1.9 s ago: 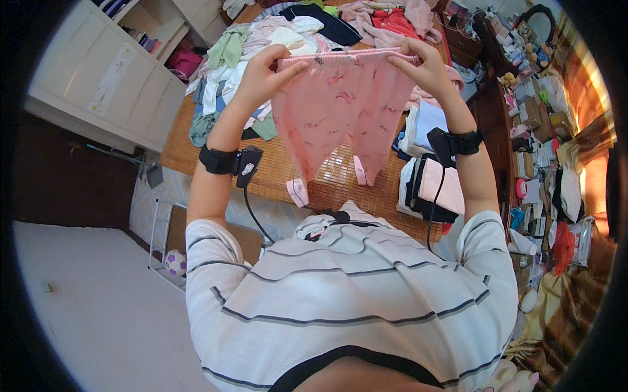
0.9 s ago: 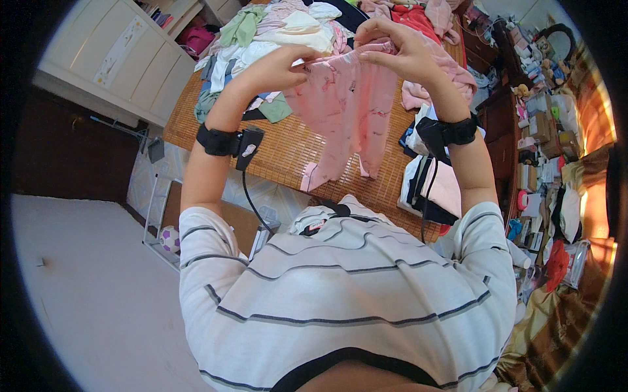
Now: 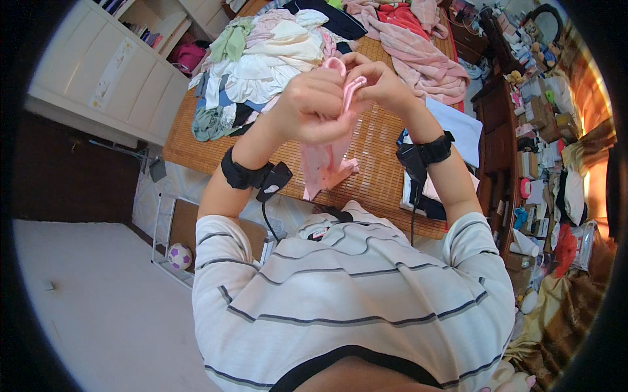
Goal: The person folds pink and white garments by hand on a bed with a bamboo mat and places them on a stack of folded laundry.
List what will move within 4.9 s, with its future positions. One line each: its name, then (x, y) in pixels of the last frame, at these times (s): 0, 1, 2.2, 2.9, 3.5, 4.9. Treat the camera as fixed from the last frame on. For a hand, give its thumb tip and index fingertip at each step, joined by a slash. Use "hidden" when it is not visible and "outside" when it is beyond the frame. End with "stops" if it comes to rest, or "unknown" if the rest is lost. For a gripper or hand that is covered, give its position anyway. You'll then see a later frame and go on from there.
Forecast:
pink printed pajama pants: (326, 152) (334, 120) (343, 93) (334, 86) (327, 91) (307, 89)
left hand: (345, 109)/(322, 114) (315, 69)/(304, 55) outside outside (311, 24)/(303, 9) outside
right hand: (351, 100)/(343, 87) (354, 65)/(351, 52) outside outside (357, 20)/(369, 12) (317, 98)/(329, 68)

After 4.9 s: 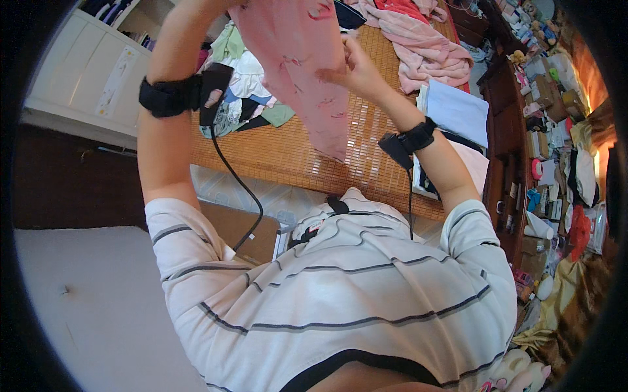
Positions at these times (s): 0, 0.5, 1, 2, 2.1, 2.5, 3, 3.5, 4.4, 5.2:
pink printed pajama pants: (304, 64) (268, 58) (247, 90) (304, 148) (314, 147) (317, 154) (313, 141) (319, 149) stops
right hand: (317, 75)/(326, 48) (353, 126)/(351, 118) (367, 148)/(368, 146) (400, 152)/(404, 152) (404, 152)/(410, 154) (398, 171)/(412, 175) (407, 165)/(409, 165) (413, 170)/(415, 172) (419, 175)/(420, 175) (416, 179)/(418, 181)

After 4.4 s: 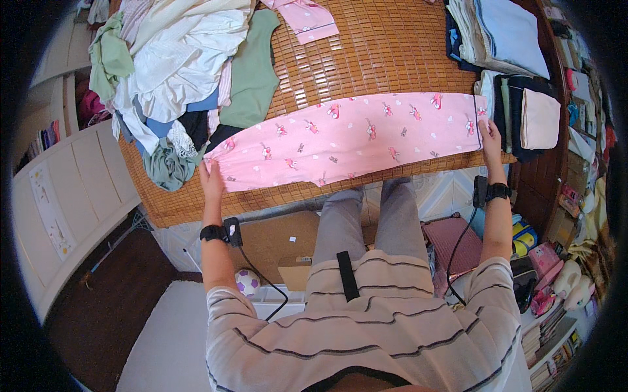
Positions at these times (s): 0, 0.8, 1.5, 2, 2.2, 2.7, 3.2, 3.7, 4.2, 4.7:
pink printed pajama pants: (343, 138) (341, 141) (348, 139) (365, 135) (368, 132) (361, 133) (359, 134) (345, 140) (342, 141) (361, 133)
left hand: (215, 160)/(212, 154) (215, 163)/(211, 157) (293, 130)/(292, 120) (319, 122)/(318, 116) (316, 120)/(313, 116) (318, 112)/(311, 110) (263, 144)/(247, 139) (239, 163)/(222, 168) (233, 164)/(232, 171) (258, 157)/(255, 142)
right hand: (480, 122)/(478, 119) (473, 124)/(472, 123) (461, 123)/(466, 119) (469, 125)/(471, 124) (472, 128)/(474, 125) (461, 118)/(464, 118) (460, 127)/(466, 115) (365, 142)/(358, 130) (357, 143)/(348, 124) (338, 159)/(333, 140)

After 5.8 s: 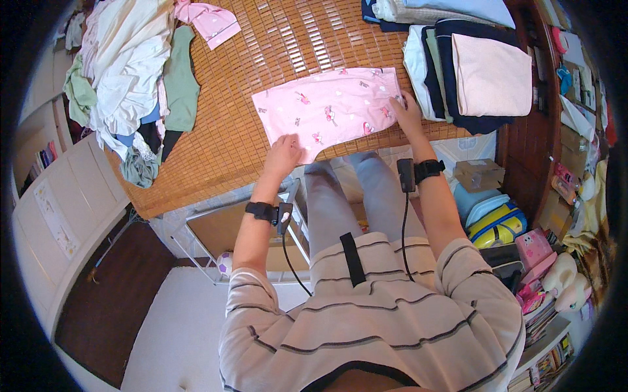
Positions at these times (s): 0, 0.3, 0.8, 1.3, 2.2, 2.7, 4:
pink printed pajama pants: (331, 108) (330, 109) (329, 110) (328, 109) (320, 89) (320, 102) (314, 114)
left hand: (300, 149)/(295, 134) (299, 152)/(295, 138) (283, 106)/(283, 86) (269, 109)/(274, 93) (290, 144)/(283, 143) (287, 157)/(284, 145) (280, 103)/(275, 96)
right hand: (390, 101)/(398, 93) (394, 102)/(403, 92) (340, 134)/(341, 138) (341, 126)/(345, 137) (351, 136)/(365, 130) (349, 155)/(353, 150) (350, 117)/(354, 129)

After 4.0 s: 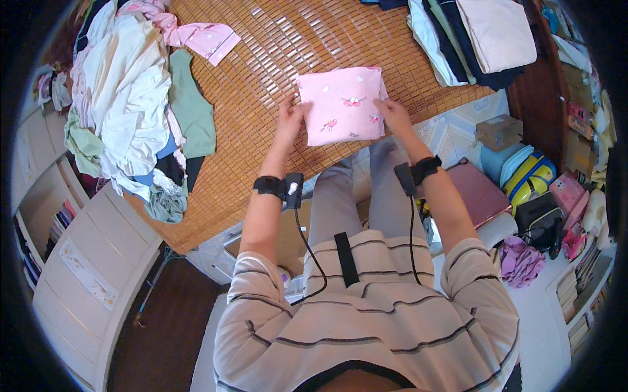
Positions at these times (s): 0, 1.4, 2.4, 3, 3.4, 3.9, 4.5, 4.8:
pink printed pajama pants: (341, 106) (503, 25) (531, 33) (513, 37) (506, 30) stops
left hand: (303, 102)/(294, 98) (447, 51)/(424, 21) (491, 30)/outside (486, 42)/outside (464, 47)/(427, 8) (336, 180)/(335, 177) (283, 159)/(292, 157) (267, 178)/(275, 175)
right hand: (375, 102)/(380, 113) (516, 60)/(507, 45) (524, 41)/(531, 27) (483, 24)/outside (476, 19)/outside (476, 17)/outside (432, 66)/(418, 49) (411, 98)/(415, 96)

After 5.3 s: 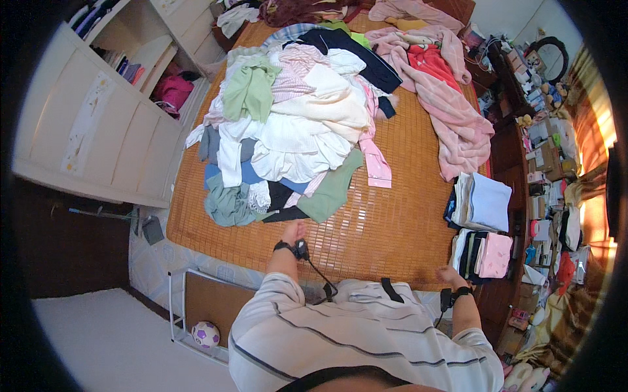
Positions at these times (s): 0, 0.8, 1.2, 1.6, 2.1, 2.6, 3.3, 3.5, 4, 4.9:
pale pink and white striped pants: (295, 73) (295, 73) (295, 73) (287, 70) (288, 72) (283, 90) (336, 174) (357, 190) (444, 275) (506, 259)
left hand: (300, 220)/(304, 222) (295, 96)/(299, 96) (302, 96)/(296, 95) (293, 86)/(293, 86) (279, 89)/(284, 91) (291, 96)/(292, 99) (407, 223)/(412, 216) (430, 226)/(429, 216) (471, 259)/(498, 246) (533, 260)/(545, 223)
right hand: (437, 270)/(435, 273) (418, 275)/(419, 269) (425, 292)/(427, 288) (425, 284)/(428, 280) (429, 282)/(431, 280) (416, 269)/(417, 267) (377, 209)/(381, 175) (414, 214)/(417, 195) (484, 245)/(485, 225) (554, 254)/(558, 235)

